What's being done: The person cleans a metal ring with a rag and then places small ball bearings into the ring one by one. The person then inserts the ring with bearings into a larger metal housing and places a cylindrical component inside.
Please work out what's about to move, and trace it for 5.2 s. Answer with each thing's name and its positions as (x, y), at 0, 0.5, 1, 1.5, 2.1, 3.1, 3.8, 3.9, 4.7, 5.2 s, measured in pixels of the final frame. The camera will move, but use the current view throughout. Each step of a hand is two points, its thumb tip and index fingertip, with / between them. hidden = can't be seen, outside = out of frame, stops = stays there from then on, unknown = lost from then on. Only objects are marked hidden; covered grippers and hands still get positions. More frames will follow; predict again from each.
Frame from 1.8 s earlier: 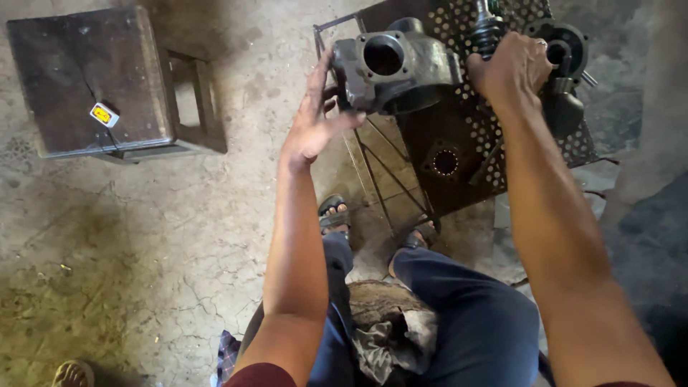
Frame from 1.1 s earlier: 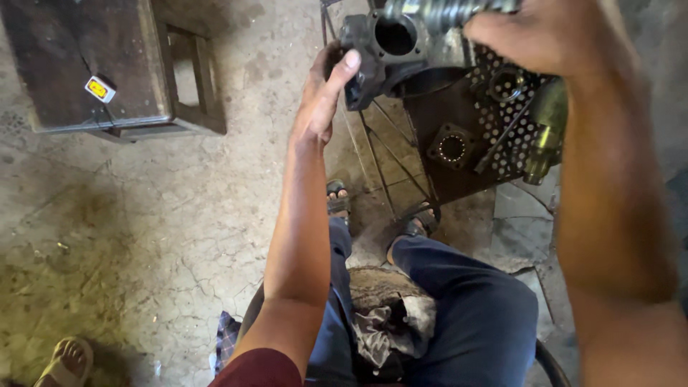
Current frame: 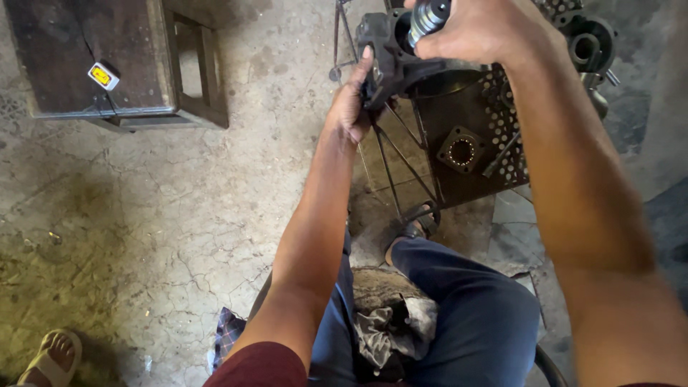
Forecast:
grey cast metal housing: (414, 58) (413, 57) (403, 57) (400, 56) (401, 53) (400, 55) (400, 52) (403, 44) (400, 60) (439, 47)
left hand: (367, 51)/(387, 60) (366, 51)/(389, 60) (366, 51)/(387, 60) (366, 51)/(387, 61) (370, 49)/(388, 62) (368, 85)/(377, 81) (372, 73)/(383, 74) (378, 68)/(389, 73) (334, 45)/(338, 51) (393, 26)/(379, 1)
right hand: (420, 50)/(417, 3) (416, 52)/(414, 0) (404, 47)/outside (406, 48)/outside (413, 35)/(411, 0) (412, 36)/(419, 20) (420, 32)/(436, 15) (422, 29)/(439, 11) (418, 42)/(431, 24) (494, 93)/(503, 87)

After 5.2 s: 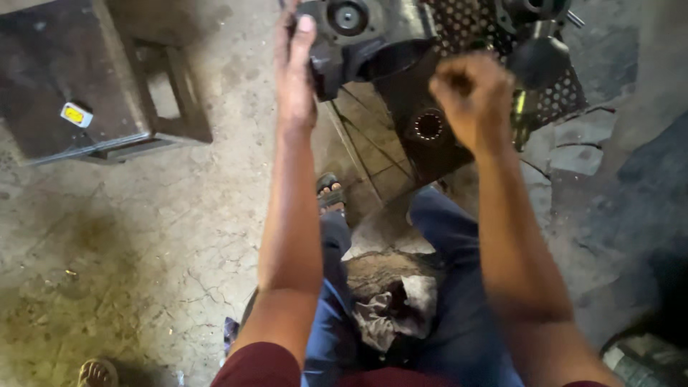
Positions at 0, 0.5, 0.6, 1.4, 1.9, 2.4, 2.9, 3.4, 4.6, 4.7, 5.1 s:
grey cast metal housing: (365, 39) (374, 42) (374, 38) (369, 42) (354, 43) (353, 44) (369, 42) (378, 42) (370, 54) stops
steel worm gear shaft: (347, 16) (356, 30) (356, 27) (353, 29) (351, 28) (353, 31) (362, 37) (366, 51) (353, 65) stops
ball bearing ring: (428, 126) (432, 134) (430, 134) (432, 88) (352, 28) (356, 32) (368, 39) (368, 55) (350, 67) stops
square metal flange cover: (428, 126) (428, 126) (428, 126) (428, 126) (428, 126) (428, 126) (428, 126) (428, 126) (428, 126) (408, 142) (405, 143)
left hand: (305, 25)/outside (317, 33)/(308, 4) (316, 33)/(306, 4) (313, 36)/(301, 5) (315, 36)/(300, 5) (317, 36)/(302, 6) (329, 50)/(303, 14) (343, 72)/(316, 47) (338, 65)/(314, 68) (336, 63)/(312, 68) (332, 56)/(311, 67)
right hand: (431, 81)/(440, 73) (428, 133)/(430, 118) (429, 131)/(430, 117) (439, 95)/(440, 77) (364, 47)/(355, 27) (359, 47)/(367, 23) (396, 60)/(423, 16) (412, 88)/(430, 26) (400, 144)/(410, 106) (399, 153)/(409, 106) (399, 169)/(403, 111)

